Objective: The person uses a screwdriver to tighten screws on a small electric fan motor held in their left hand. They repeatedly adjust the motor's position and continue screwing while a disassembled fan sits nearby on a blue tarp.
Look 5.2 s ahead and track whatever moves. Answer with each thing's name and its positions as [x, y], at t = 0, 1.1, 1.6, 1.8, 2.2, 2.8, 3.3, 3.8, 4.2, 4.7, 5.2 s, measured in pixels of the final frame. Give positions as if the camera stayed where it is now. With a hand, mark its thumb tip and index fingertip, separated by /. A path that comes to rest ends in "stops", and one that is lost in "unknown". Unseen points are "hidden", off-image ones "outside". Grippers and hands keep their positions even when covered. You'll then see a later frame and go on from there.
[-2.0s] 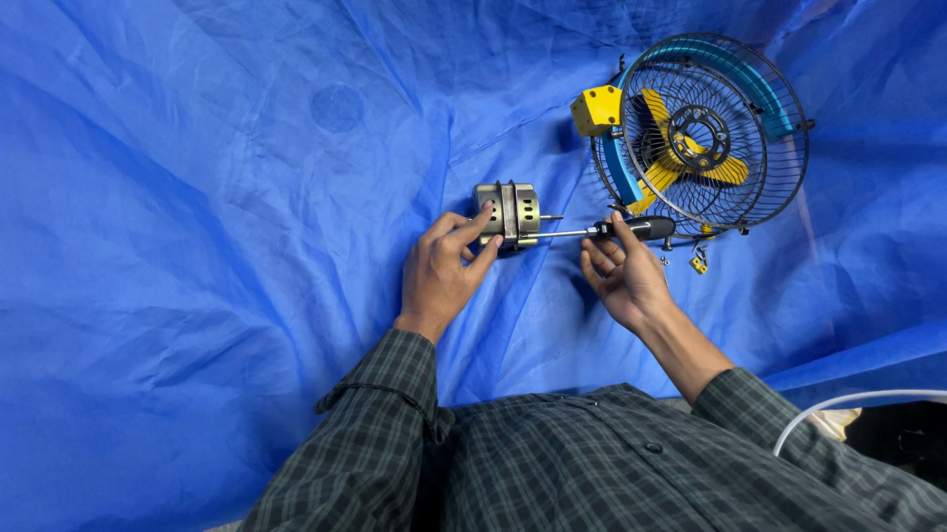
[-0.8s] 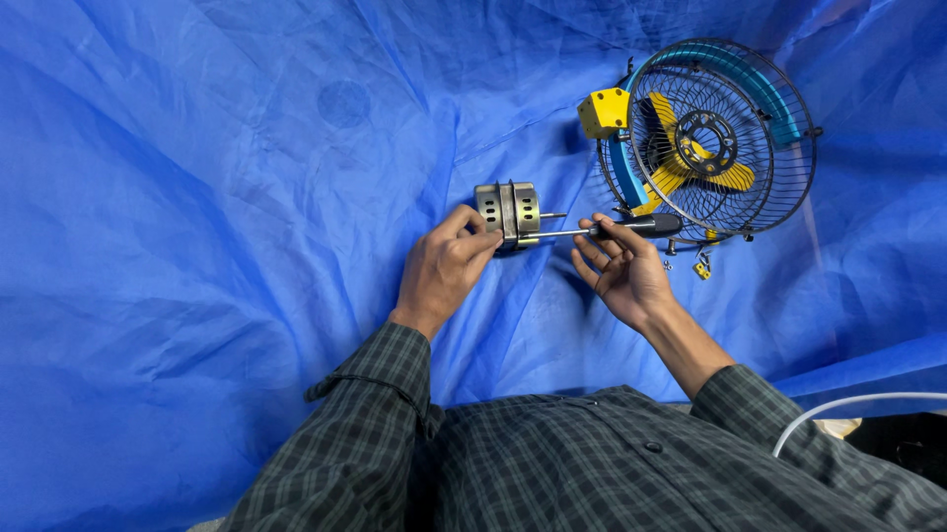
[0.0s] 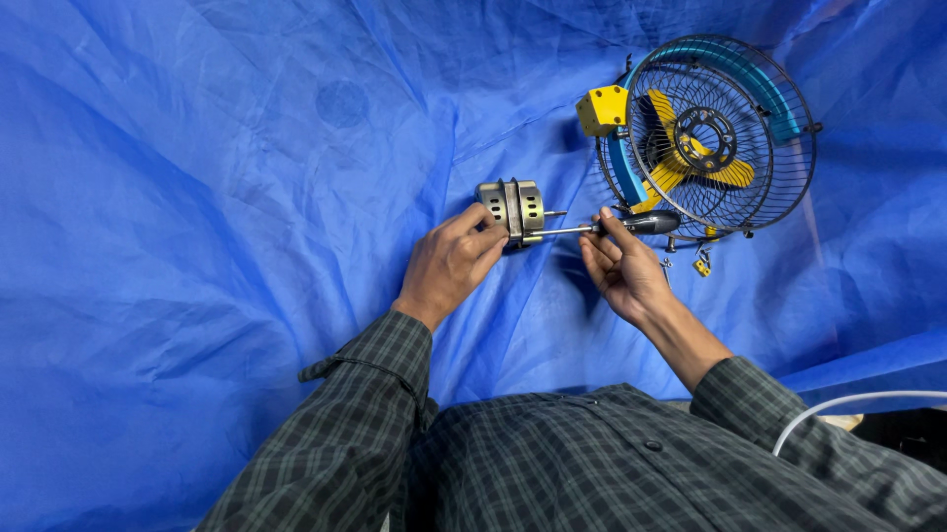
metal fan motor: [511, 213] [508, 212] [505, 213] [507, 212] [513, 214] [520, 214] [530, 205] [518, 222] [519, 230] [517, 230] [516, 204]
black-handled screwdriver: [607, 226] [604, 227] [601, 227] [616, 226] [638, 245] [611, 270] [608, 272] [606, 273] [604, 277] stops
left hand: [502, 243]/[505, 234] [500, 244]/[500, 239] [497, 245]/[499, 239] [499, 244]/[500, 236] [516, 267]/[494, 184] [525, 253]/[505, 176] [541, 197]/[505, 205] [522, 202]/[494, 218] [526, 216]/[486, 217] [513, 276]/[502, 190] [519, 214]/[496, 206]
right hand: [606, 213]/[596, 225] [603, 210]/[603, 232] [597, 207]/[585, 232] [627, 213]/[622, 235] [646, 231]/[631, 239] [604, 265]/[604, 258] [599, 271]/[599, 260] [597, 272]/[597, 260] [595, 276]/[596, 266] stops

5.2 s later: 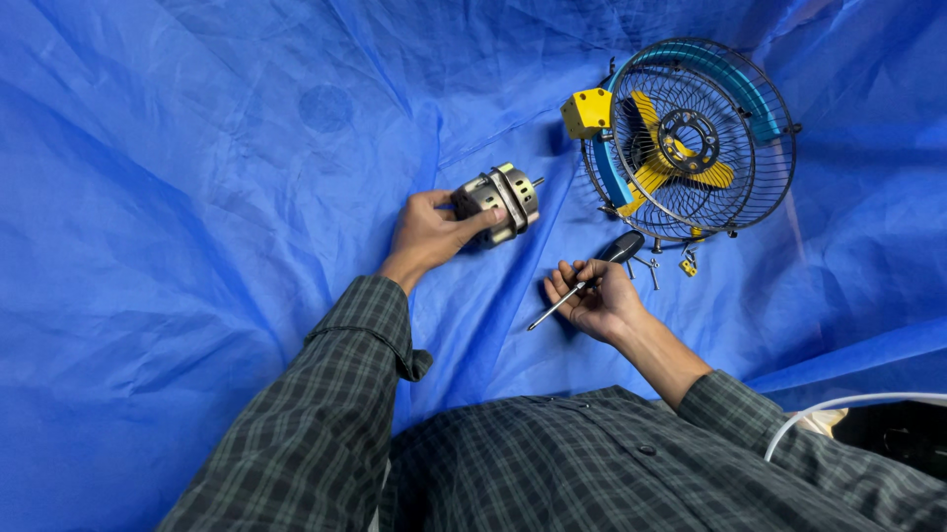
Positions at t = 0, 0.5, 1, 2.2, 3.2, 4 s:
black-handled screwdriver: [587, 279] [589, 278] [588, 278] [563, 254] stops
left hand: [500, 214]/[478, 206] [499, 208]/[473, 212] [490, 219]/[462, 206] [497, 222]/[472, 186] [505, 253]/[497, 179] [496, 263]/[459, 161]
right hand: [579, 274]/[581, 269] [579, 273]/[580, 266] [578, 272]/[579, 267] [549, 261]/[551, 258] [551, 269]/[558, 255] [550, 265]/[571, 266]

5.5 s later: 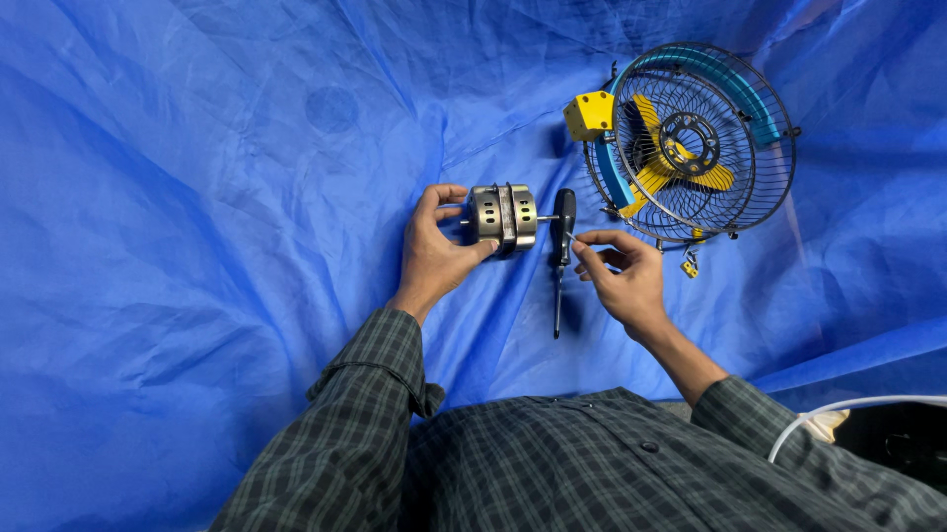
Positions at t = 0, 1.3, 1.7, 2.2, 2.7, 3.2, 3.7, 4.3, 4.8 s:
long silver bolt: [573, 238] [520, 234] [516, 236] [513, 236] hidden hidden hidden hidden hidden
left hand: [494, 246]/[462, 194] [491, 242]/[489, 232] [492, 240]/[490, 234] [494, 241]/[489, 228] [492, 241]/[489, 235] [489, 241]/[481, 239] [490, 245]/[482, 238] [493, 250]/[486, 239] [504, 241]/[501, 246]
right hand: [576, 248]/[577, 243] [531, 236]/[544, 235] [525, 235]/[543, 223] [521, 239]/[540, 235] [575, 229]/[572, 231] [652, 255]/[654, 260] [657, 265]/[663, 259] [639, 265]/[643, 265] [525, 256]/[527, 249]

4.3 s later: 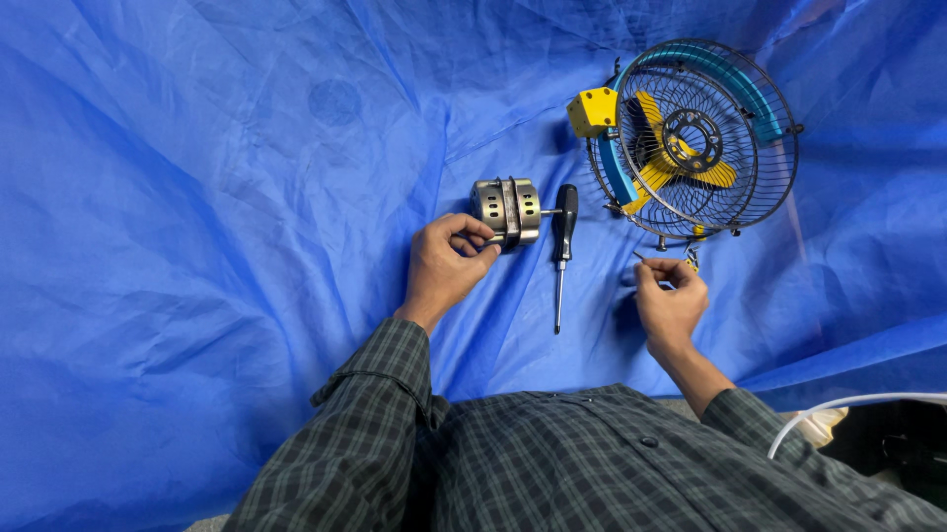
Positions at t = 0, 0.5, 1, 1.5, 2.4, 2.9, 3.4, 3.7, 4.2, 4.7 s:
right hand: [642, 264]/[647, 264] [530, 255]/[531, 248] [508, 251]/[506, 235] [522, 239]/[522, 235] [513, 231]/[515, 236] stops

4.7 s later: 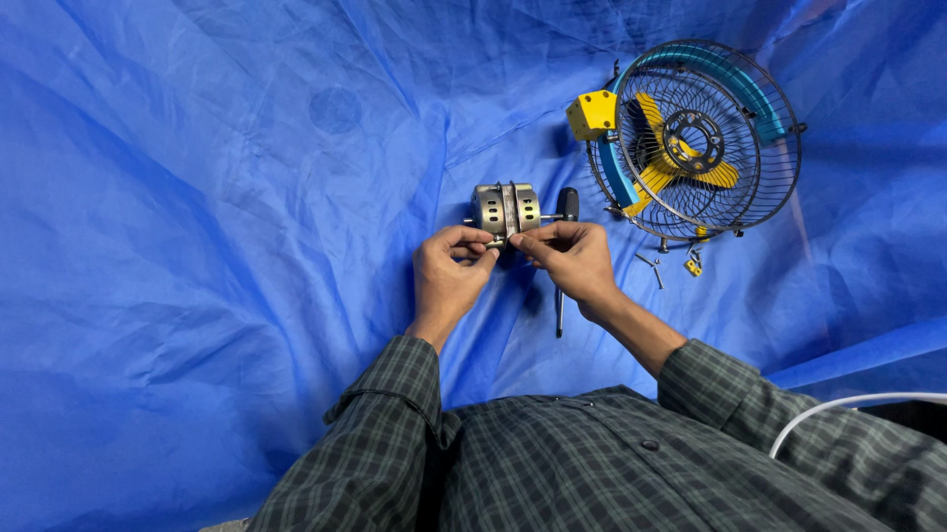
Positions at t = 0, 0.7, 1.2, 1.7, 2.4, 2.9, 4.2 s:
black-handled screwdriver: [562, 263] [562, 263] [563, 263] [596, 231] [611, 228] [611, 227] [608, 239]
right hand: [518, 238]/[521, 241] [548, 237]/[541, 238] [555, 252]/[578, 238] [609, 221]/[611, 222] [636, 219]/[628, 226] [636, 217]/[628, 223] [622, 221]/[615, 234]

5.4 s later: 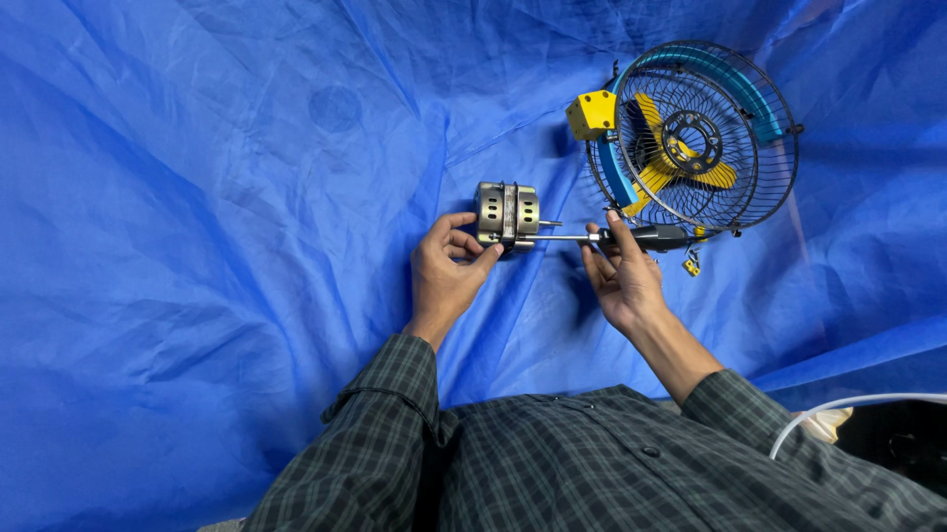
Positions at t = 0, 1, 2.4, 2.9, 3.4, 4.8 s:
black-handled screwdriver: [607, 238] [605, 235] [604, 231] [603, 235] [602, 235] [559, 243]
left hand: [499, 248]/[477, 217] [498, 248]/[475, 219] [499, 248]/[477, 221] [496, 248]/[490, 232] [493, 239]/[485, 236] [492, 236]/[485, 240]
right hand: [613, 217]/[608, 231] [620, 227]/[615, 219] [616, 227]/[615, 223] [615, 221]/[608, 226] [614, 224]/[616, 226] [509, 243]/[519, 244]

